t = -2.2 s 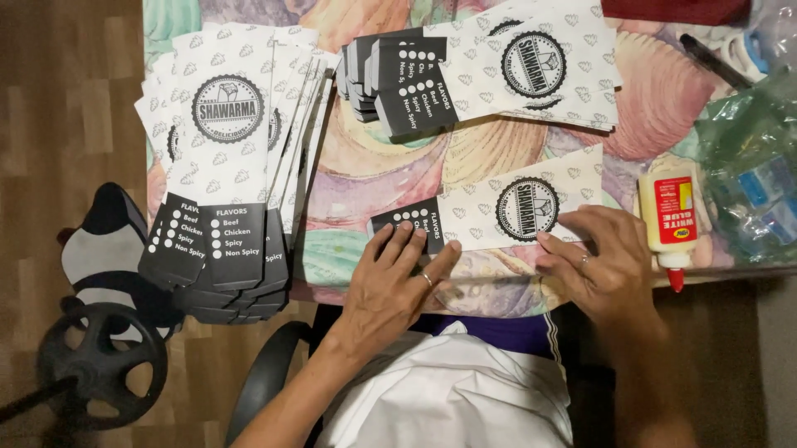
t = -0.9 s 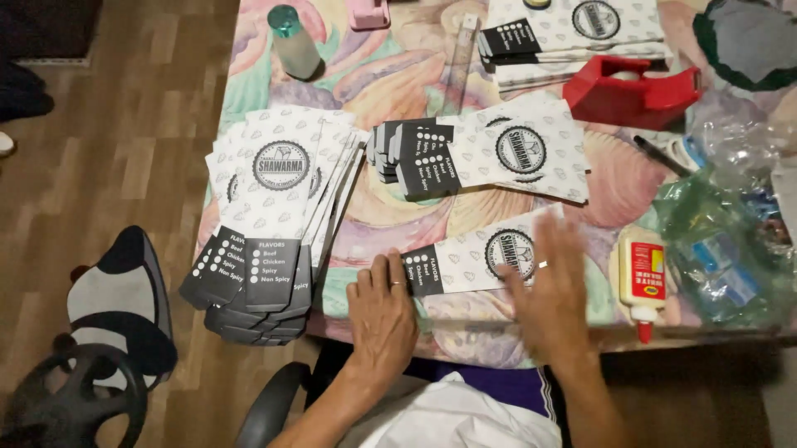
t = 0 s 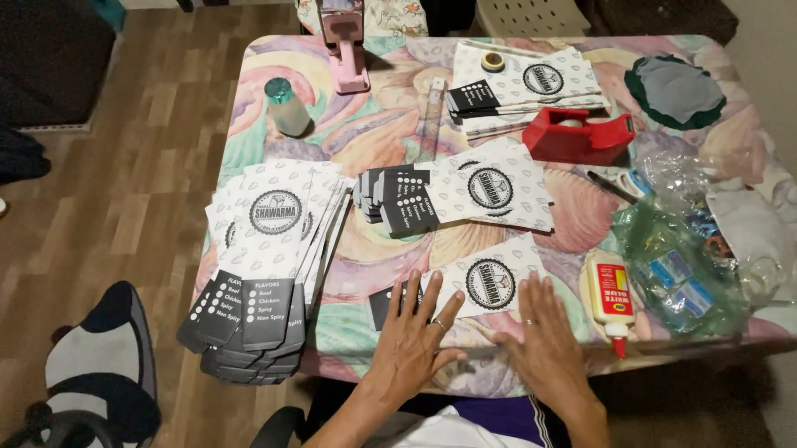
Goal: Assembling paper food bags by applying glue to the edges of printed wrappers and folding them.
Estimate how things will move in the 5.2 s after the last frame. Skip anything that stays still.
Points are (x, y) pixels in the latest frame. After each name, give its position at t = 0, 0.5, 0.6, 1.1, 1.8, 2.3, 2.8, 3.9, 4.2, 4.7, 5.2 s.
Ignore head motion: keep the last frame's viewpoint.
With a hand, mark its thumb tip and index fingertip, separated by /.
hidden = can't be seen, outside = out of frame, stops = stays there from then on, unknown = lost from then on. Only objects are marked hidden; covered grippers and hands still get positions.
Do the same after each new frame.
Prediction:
white glue bottle with red cap: (610, 296) (610, 296) (610, 296) (610, 296) (610, 296) (614, 297) (664, 324) (687, 338) (678, 339) (673, 340) (666, 339)
printed shawarma paper wrapper: (463, 286) (451, 318) (420, 294) (284, 252) stops
printed shawarma paper wrapper: (463, 195) (463, 195) (463, 195) (457, 193) (463, 279) (468, 289) (473, 304) (478, 291) stops
left hand: (468, 356)/(463, 294) (399, 350)/(417, 326) (369, 319)/(382, 297) (265, 253)/(252, 241) (458, 325)/(449, 295) (437, 312)/(450, 295) (457, 327)/(458, 311) (459, 305)/(444, 315) (463, 308)/(440, 311) (435, 301)/(440, 321) (438, 300)/(435, 314)
right hand: (495, 332)/(525, 280) (517, 242)/(524, 214) (500, 230)/(505, 195) (460, 225)/(465, 195) (520, 303)/(522, 291) (613, 318)/(630, 301) (660, 323)/(679, 313) (691, 330)/(700, 348) (691, 348)/(721, 336) (690, 347)/(723, 335) (678, 342)/(710, 325)

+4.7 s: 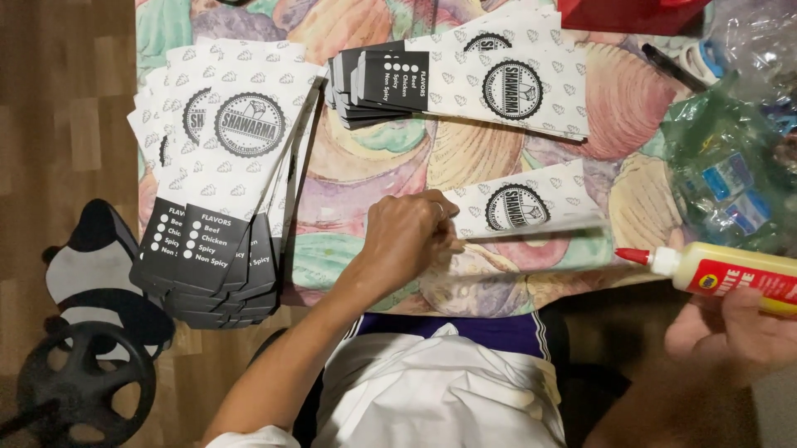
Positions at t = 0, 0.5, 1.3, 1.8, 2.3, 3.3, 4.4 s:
white glue bottle with red cap: (726, 274) (722, 276) (689, 269) (674, 264) (622, 257) (565, 225) (643, 208)
left hand: (432, 226)/(438, 249) (435, 225)/(432, 241) (450, 225)/(439, 230) (444, 206)/(438, 209) (443, 199)/(437, 204) (447, 201)/(438, 209) (403, 289)/(394, 233)
right hand: (747, 283)/outside (738, 281)/(787, 259) (674, 270)/(726, 263) (666, 257)/(716, 264) (613, 255)/(660, 246) (570, 229)/(593, 213) (527, 281)/(565, 225)

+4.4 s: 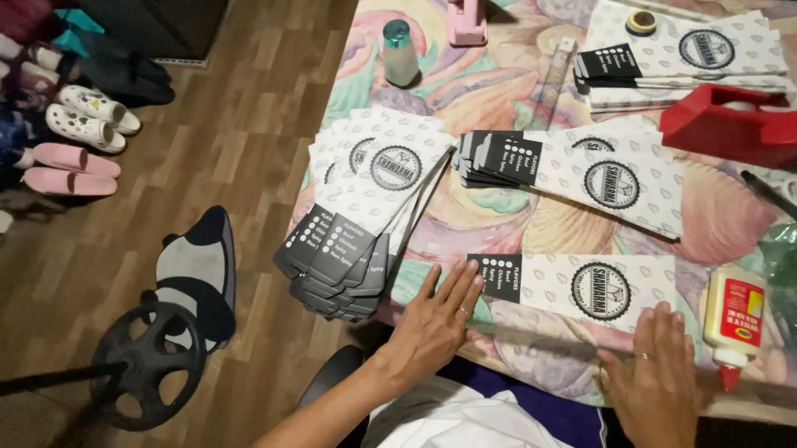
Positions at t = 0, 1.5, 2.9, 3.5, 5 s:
white glue bottle with red cap: (735, 319) (735, 319) (735, 319) (766, 328) (609, 312)
printed shawarma paper wrapper: (570, 286) (437, 200) (377, 203) stops
printed shawarma paper wrapper: (579, 174) (579, 174) (550, 271) (553, 270) (560, 254)
left hand: (477, 334)/(484, 279) (403, 216)/(394, 182) (529, 290)/(531, 265) (505, 288)/(529, 274) (525, 240)/(509, 249)
right hand: (600, 358)/(648, 311) (637, 344)/(671, 322) (588, 315)/(596, 286) (748, 341)/(778, 330) (606, 313)/(642, 307)

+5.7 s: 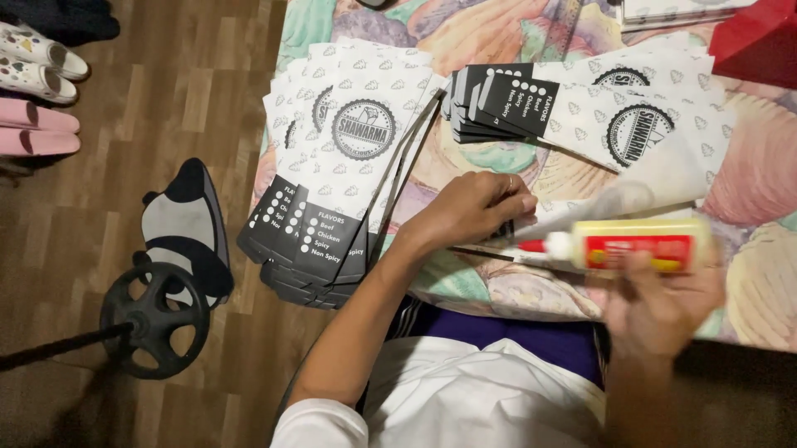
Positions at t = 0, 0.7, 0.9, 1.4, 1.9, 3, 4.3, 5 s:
white glue bottle with red cap: (626, 246) (763, 280) (763, 280) (763, 280) (763, 280) (763, 280) (729, 305) (777, 317)
printed shawarma paper wrapper: (585, 205) (573, 239) (569, 237) (570, 235) (560, 233) (344, 159) stops
printed shawarma paper wrapper: (598, 122) (598, 122) (598, 122) (598, 122) (599, 120) (562, 235) (560, 238) (569, 234)
left hand: (534, 201)/(516, 220) (531, 299)/(553, 251) (500, 304)/(509, 241) (547, 321)/(558, 231) (552, 305)/(554, 218) (332, 190)/(279, 156) (528, 226)/(516, 237) (540, 225)/(516, 235)
right hand: (635, 248)/(668, 230) (519, 313)/(555, 262) (577, 314)/(643, 263) (671, 291)/(710, 258) (583, 214)/(592, 174) (589, 288)/(591, 283) (706, 303)/(756, 303) (758, 310)/outside

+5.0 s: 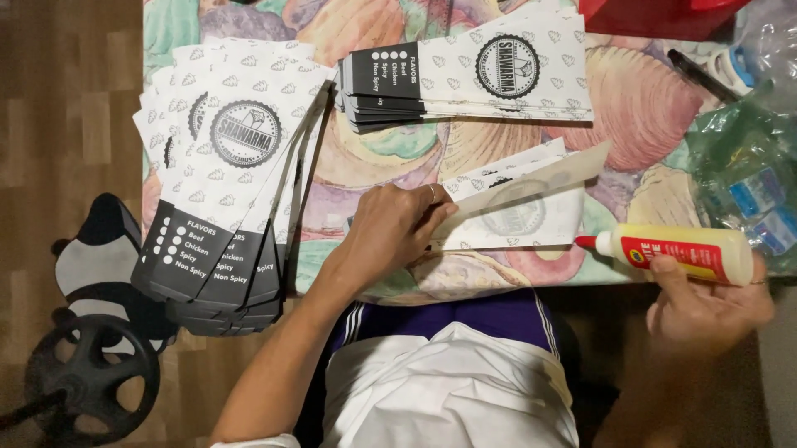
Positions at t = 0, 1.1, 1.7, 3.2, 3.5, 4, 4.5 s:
white glue bottle with red cap: (673, 253) (602, 246) (448, 238) (649, 223) stops
printed shawarma paper wrapper: (486, 209) (480, 208) (485, 185) (478, 212) (477, 212) (477, 213) (478, 219)
left hand: (451, 206)/(432, 219) (453, 199)/(441, 209) (439, 180)/(441, 193) (457, 244)/(457, 245) (457, 247)/(456, 245) (404, 278)/(405, 248) (460, 229)/(435, 198)
right hand: (659, 249)/(703, 246) (590, 246)/(628, 238) (439, 250)/(468, 232) (527, 236)/(526, 240) (528, 235)/(528, 239) (536, 280)/(579, 231) (495, 287)/(528, 236)

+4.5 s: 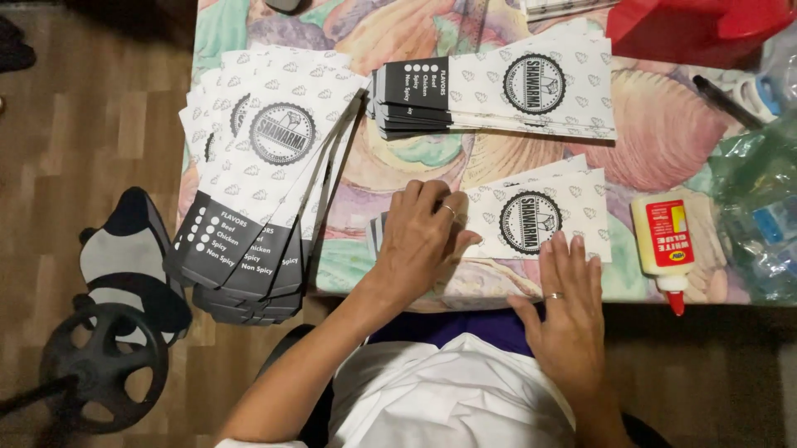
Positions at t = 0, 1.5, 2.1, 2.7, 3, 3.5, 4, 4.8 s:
white glue bottle with red cap: (665, 243) (665, 243) (665, 243) (664, 241) (730, 250) (762, 262) (711, 270) (608, 261)
printed shawarma paper wrapper: (498, 225) (496, 231) (228, 171) (233, 160) stops
printed shawarma paper wrapper: (491, 205) (491, 205) (491, 205) (486, 227) (492, 224) (512, 216) stops
left hand: (479, 235)/(456, 203) (474, 210)/(459, 206) (249, 213)/(258, 207) (494, 249)/(487, 225) (486, 238)/(495, 230) (524, 211)/(511, 206) (512, 197)/(496, 196) (512, 182)/(493, 187)
right hand: (510, 295)/(546, 246) (580, 283)/(614, 252) (576, 285)/(611, 253) (644, 263)/(719, 228) (704, 263)/(722, 262) (746, 264)/(773, 268) (694, 271)/(732, 273) (592, 262)/(625, 258)

